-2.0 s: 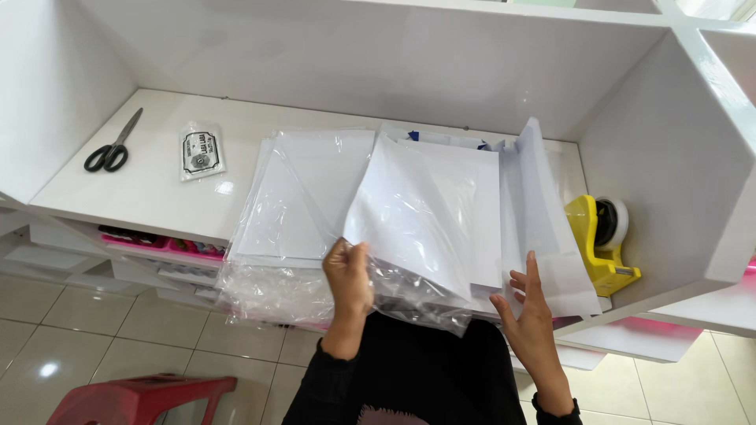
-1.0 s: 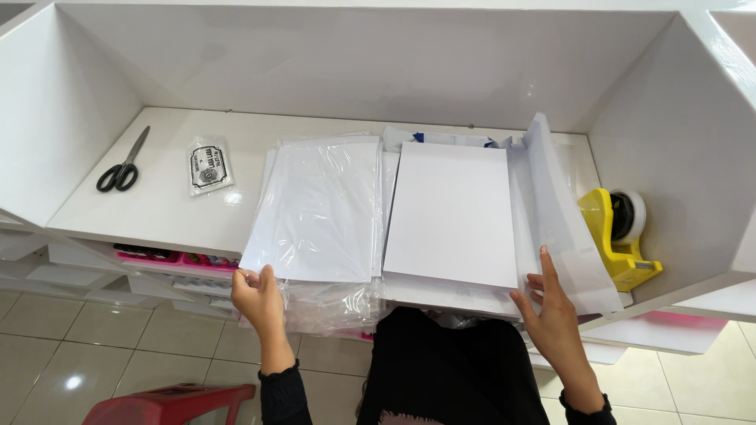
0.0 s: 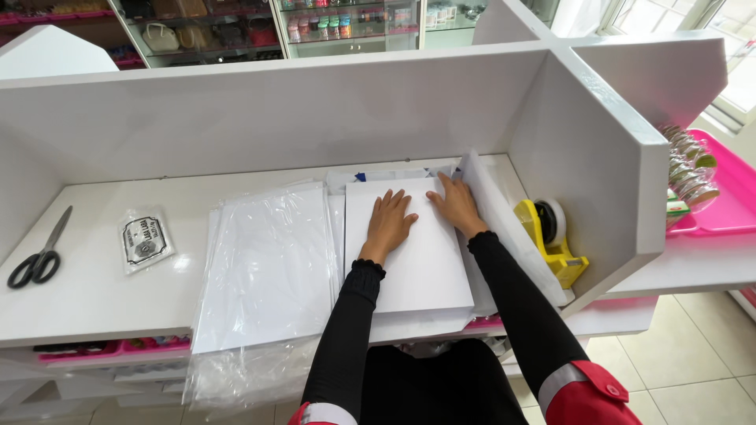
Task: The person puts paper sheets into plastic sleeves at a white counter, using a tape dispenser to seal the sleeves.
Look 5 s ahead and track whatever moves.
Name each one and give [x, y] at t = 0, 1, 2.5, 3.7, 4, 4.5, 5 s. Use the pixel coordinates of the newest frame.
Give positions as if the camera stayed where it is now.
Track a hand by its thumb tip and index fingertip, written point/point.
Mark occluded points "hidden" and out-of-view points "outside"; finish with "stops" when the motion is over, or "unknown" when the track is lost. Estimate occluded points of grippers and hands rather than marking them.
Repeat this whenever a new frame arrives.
bunch of white paper sheets: [409, 250] [415, 239] [421, 241] stops
left hand: [416, 215]/[409, 198] [408, 203]/[394, 189] [399, 198]/[392, 182] [392, 194]/[386, 178] [395, 195]/[391, 189] stops
right hand: [427, 193]/[439, 174] [442, 187]/[449, 171] [436, 199]/[440, 184] [440, 189]/[442, 176] [435, 200]/[430, 194] [435, 198]/[436, 188] [435, 198]/[439, 184]

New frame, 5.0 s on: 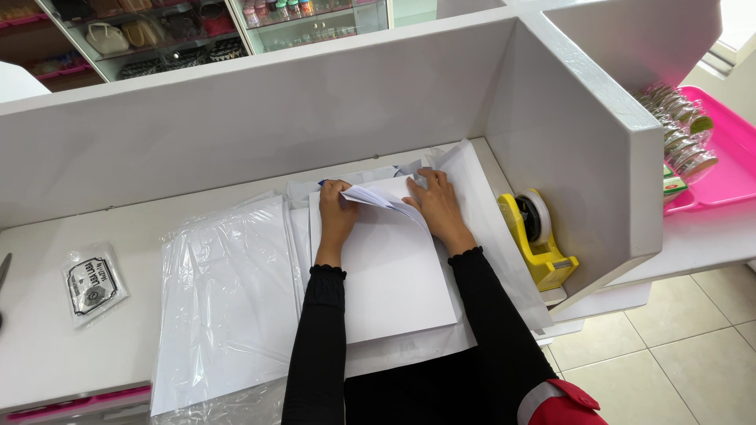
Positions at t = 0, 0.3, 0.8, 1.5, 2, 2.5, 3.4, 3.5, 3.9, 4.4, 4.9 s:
right hand: [404, 198]/[407, 181] [396, 194]/[391, 185] [407, 198]/[402, 189] [398, 191]/[393, 179] [406, 198]/[400, 190] [405, 197]/[407, 182] [405, 183]/[401, 168] [411, 182]/[411, 166] [401, 193]/[393, 184] [409, 196]/[403, 186] [404, 198]/[408, 180]

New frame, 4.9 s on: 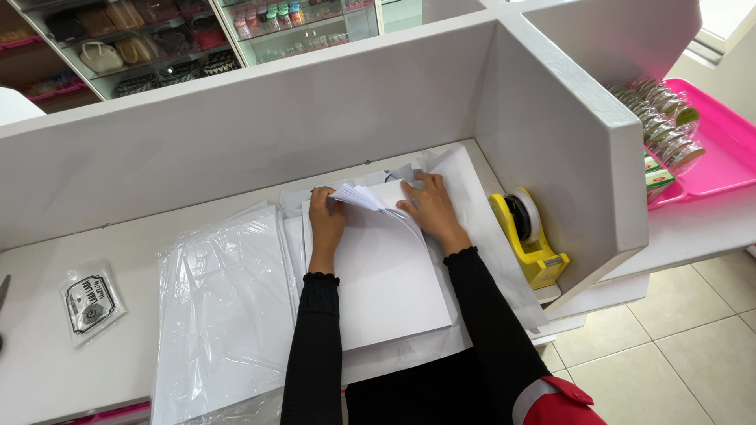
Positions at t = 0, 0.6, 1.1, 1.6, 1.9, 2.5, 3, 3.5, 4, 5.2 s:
bunch of white paper sheets: [380, 261] [380, 259] [380, 260] [381, 259] [381, 260] [383, 260] [384, 257] [383, 258] [381, 257] [377, 206]
left hand: [336, 205]/[339, 197] [340, 208]/[338, 191] [342, 207]/[342, 199] [341, 205]/[343, 195] [341, 205]/[344, 193] [340, 206]/[343, 194] [340, 206]/[343, 190] [341, 208]/[343, 195] [348, 208]/[340, 185] [319, 238]/[327, 225]
right hand: [397, 203]/[400, 185] [400, 187]/[398, 174] [397, 205]/[391, 198] [402, 201]/[399, 188] [392, 201]/[386, 192] [397, 200]/[390, 196] [407, 193]/[404, 176] [397, 200]/[392, 196] [394, 206]/[405, 161] [438, 171]/[485, 110]

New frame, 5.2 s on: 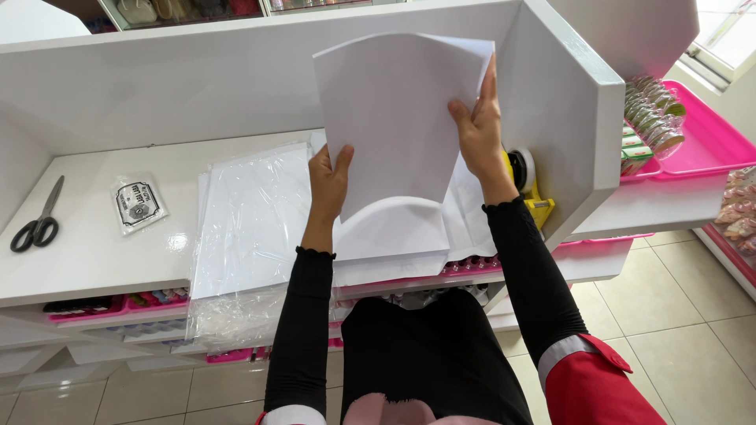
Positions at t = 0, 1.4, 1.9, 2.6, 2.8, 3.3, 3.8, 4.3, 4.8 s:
bunch of white paper sheets: [399, 124] [456, 143] [507, 106] [518, 103] [531, 105] [535, 109] [542, 159] [525, 272] [524, 263]
clear plastic sleeve: hidden hidden [460, 148] [460, 148] [466, 141] [466, 146] [477, 162] [484, 140] [490, 133]
white and blue paper ream wrapper: [467, 218] [471, 246] [412, 189] [414, 180] [411, 181] [406, 181] [413, 167] [424, 148] [456, 212]
left hand: [350, 145]/[356, 140] [458, 259]/[460, 264] [463, 241]/[458, 218] [460, 205]/[455, 196] [459, 193]/[458, 195] [450, 193]/[453, 202] [463, 169]/[460, 169] [476, 145]/[469, 145] [473, 131]/[468, 134]
right hand: [450, 98]/[492, 52] [468, 153]/[502, 77] [522, 106]/[600, 41] [538, 113]/[609, 53] [549, 114]/[624, 53] [551, 124]/[624, 59] [550, 170]/[581, 94] [535, 279]/[545, 215] [535, 268]/[552, 206]

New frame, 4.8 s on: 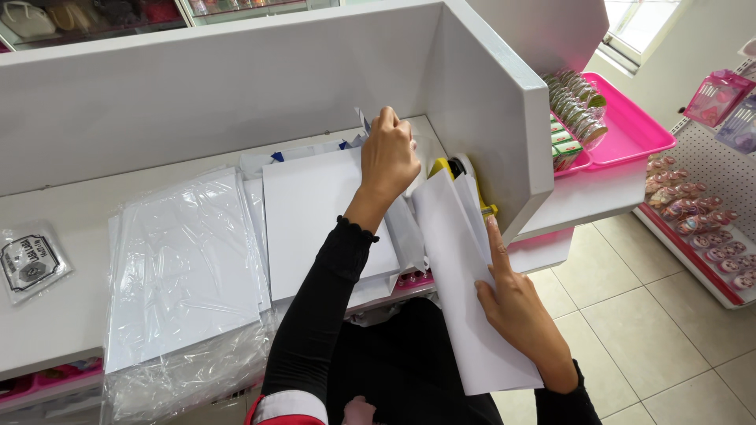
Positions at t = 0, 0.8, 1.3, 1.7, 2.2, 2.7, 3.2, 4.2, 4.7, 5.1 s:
bunch of white paper sheets: [472, 281] [495, 276] [459, 256] [449, 275] [438, 273] [384, 265] [342, 217] [342, 204] [354, 216] [352, 217]
clear plastic sleeve: [418, 159] [407, 97] [312, 234] [318, 250] [313, 265] [298, 273] [278, 230] [270, 227] [273, 230] [277, 226]
white and blue paper ream wrapper: [402, 230] [411, 190] stops
left hand: [409, 144]/[405, 148] [315, 64]/[321, 64] [241, 214]/[237, 200] [257, 226]/[240, 198] [236, 236]/[279, 233] [302, 243]/[306, 246] [338, 228]/[343, 235] [353, 223]/[355, 226] [349, 226]/[339, 254] [360, 231]/[359, 232]
right hand: [484, 284]/[493, 219] [509, 289]/[533, 224] [480, 282]/[517, 220] [458, 283]/[466, 221] [448, 281]/[455, 222] [397, 276]/[394, 222] [358, 233]/[353, 179] [360, 234]/[354, 185] [374, 226]/[384, 171] [362, 241]/[375, 179]

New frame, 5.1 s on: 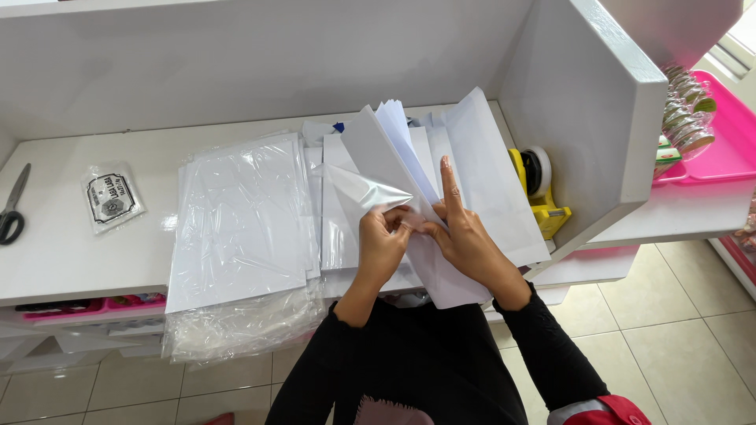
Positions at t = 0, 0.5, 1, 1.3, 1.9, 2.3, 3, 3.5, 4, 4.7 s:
bunch of white paper sheets: [416, 201] [422, 211] [424, 211] [421, 212] [474, 205] [483, 204] [471, 260] [468, 246] [467, 265] [476, 244]
clear plastic sleeve: [366, 203] [368, 204] [370, 204] [366, 220] [398, 204] [366, 188] [382, 201] [417, 174] [415, 192] [433, 200]
left hand: [419, 216]/[418, 217] [412, 211]/[410, 209] [422, 220]/[407, 211] [437, 225]/[420, 229] [350, 195]/[342, 197] [335, 141]/[333, 132] [403, 198]/[469, 160] [476, 274]/[522, 258] [413, 215]/[387, 191] [415, 273]/[423, 269]
right hand: [422, 227]/[447, 163] [432, 225]/[449, 164] [429, 226]/[456, 158] [424, 236]/[443, 169] [477, 211]/[504, 149] [491, 216]/[529, 157] [475, 279]/[494, 218] [497, 258]/[553, 202] [496, 265]/[539, 215] [479, 247]/[542, 193]

